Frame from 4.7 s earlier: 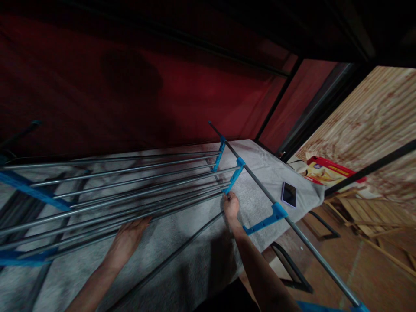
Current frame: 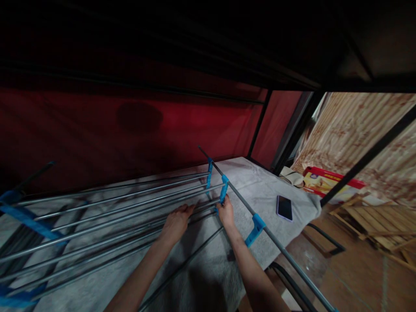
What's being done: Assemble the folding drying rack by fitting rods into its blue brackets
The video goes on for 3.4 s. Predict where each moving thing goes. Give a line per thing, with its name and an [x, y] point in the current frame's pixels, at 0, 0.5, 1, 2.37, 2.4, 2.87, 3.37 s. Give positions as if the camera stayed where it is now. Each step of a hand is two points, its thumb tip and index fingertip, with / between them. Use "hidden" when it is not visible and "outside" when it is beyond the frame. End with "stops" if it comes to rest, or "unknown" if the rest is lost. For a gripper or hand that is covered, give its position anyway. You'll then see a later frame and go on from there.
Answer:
metal drying rack with blue brackets: [151, 210] [152, 210] [152, 209] [144, 227] [144, 228] [134, 229] [135, 225]
left hand: [184, 215]/[195, 206] [184, 210]/[196, 200] [184, 211]/[196, 202] [14, 311]/[0, 306] outside outside outside
right hand: [218, 202]/[218, 196] [219, 199]/[219, 196] [220, 198]/[218, 195] [212, 223]/[215, 211] [209, 225]/[212, 213] [121, 230]/[111, 223] [104, 234]/[100, 233]

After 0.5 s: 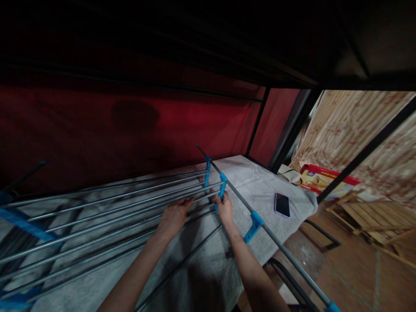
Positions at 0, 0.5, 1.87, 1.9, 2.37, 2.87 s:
metal drying rack with blue brackets: [150, 210] [149, 209] [142, 226] [142, 228] [131, 228] [133, 225]
left hand: [182, 209]/[195, 199] [182, 210]/[194, 200] outside outside outside outside
right hand: [217, 197]/[217, 194] [218, 196]/[217, 193] [211, 221]/[214, 209] [208, 224]/[210, 211] [118, 230]/[108, 223] [101, 234]/[96, 233]

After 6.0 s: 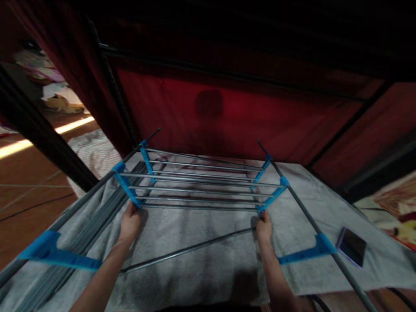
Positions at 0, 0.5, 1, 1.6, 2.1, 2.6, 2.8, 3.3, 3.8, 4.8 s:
metal drying rack with blue brackets: [202, 189] [200, 182] [206, 183] [206, 183] [215, 180] [216, 183] [217, 183] [217, 183] [217, 184] [216, 186]
left hand: [143, 213]/[142, 198] [148, 223]/[147, 205] [204, 178]/[212, 170] [223, 165]/[226, 163] [235, 167]/[239, 164] [237, 162]/[238, 162] [237, 160]/[240, 160] unknown
right hand: [259, 221]/[259, 209] [259, 213]/[260, 203] [254, 187]/[249, 180] [275, 134]/[275, 133] [266, 153]/[265, 155] [265, 155]/[263, 156] [265, 154]/[263, 155] [264, 155]/[264, 157] [265, 156]/[262, 158] [261, 156]/[259, 158]

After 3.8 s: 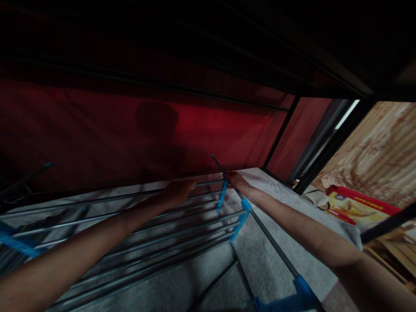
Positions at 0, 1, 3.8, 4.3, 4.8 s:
metal drying rack with blue brackets: [164, 239] [165, 241] [158, 234] [150, 240] hidden
left hand: [193, 188]/[196, 188] [193, 186]/[196, 188] [132, 197]/[132, 201] [138, 197]/[132, 191] [80, 249]/[101, 226]

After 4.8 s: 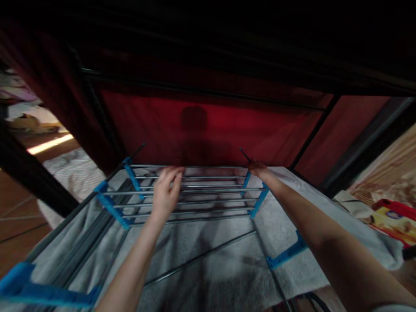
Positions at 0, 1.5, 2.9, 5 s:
single grey metal rod: [202, 255] [195, 263] [193, 262] [189, 258]
left hand: [182, 176]/[186, 170] [191, 268]/[197, 263] [162, 284]/[167, 271] unknown

